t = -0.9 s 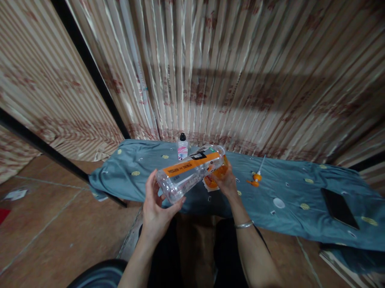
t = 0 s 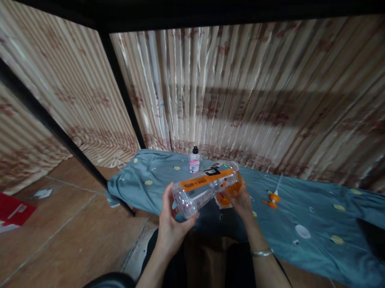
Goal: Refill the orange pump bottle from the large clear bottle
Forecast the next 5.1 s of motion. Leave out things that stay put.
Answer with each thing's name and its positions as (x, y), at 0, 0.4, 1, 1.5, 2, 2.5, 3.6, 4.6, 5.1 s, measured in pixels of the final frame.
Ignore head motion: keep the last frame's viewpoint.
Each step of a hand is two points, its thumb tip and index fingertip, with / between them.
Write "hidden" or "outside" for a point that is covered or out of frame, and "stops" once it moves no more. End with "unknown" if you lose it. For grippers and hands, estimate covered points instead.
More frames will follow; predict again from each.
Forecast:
left hand: (195, 211)/(173, 184) (195, 212)/(173, 186) (194, 208)/(172, 184) (193, 206)/(171, 182) (193, 207)/(173, 182) (193, 205)/(171, 180) (194, 206)/(173, 178) (195, 206)/(173, 176) (196, 208)/(172, 182)

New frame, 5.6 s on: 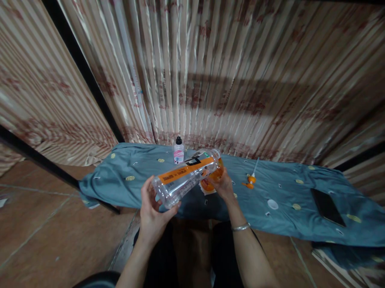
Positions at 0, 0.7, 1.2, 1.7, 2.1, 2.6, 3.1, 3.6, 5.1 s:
right hand: (206, 176)/(215, 169) (206, 176)/(216, 165) (207, 175)/(217, 165) (206, 174)/(215, 166) (207, 175)/(218, 167) (208, 173)/(223, 158) (207, 174)/(218, 158) (207, 173)/(216, 160) (206, 178)/(216, 165)

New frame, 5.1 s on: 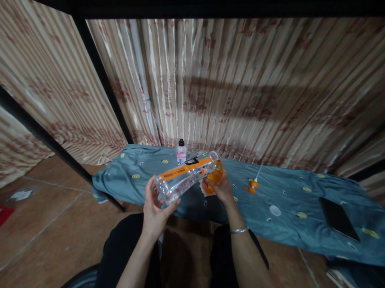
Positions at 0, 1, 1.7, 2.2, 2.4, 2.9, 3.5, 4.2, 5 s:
left hand: (180, 198)/(156, 176) (177, 196)/(156, 177) (175, 196)/(154, 175) (176, 196)/(152, 173) (176, 198)/(149, 174) (178, 196)/(154, 177) stops

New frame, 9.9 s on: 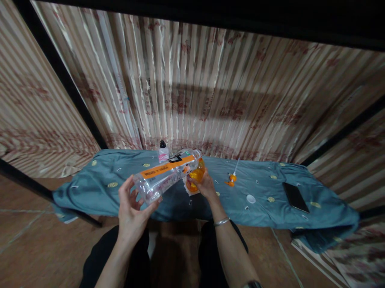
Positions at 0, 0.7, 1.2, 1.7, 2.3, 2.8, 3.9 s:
large clear bottle with orange label: (167, 175) (167, 175) (167, 176) (168, 178) (173, 183) (165, 179) (124, 170)
left hand: (162, 198)/(135, 177) (163, 199)/(135, 178) (163, 198)/(137, 181) (161, 197)/(141, 185) (165, 204)/(157, 193) (153, 202)/(156, 194) (138, 198)/(137, 187)

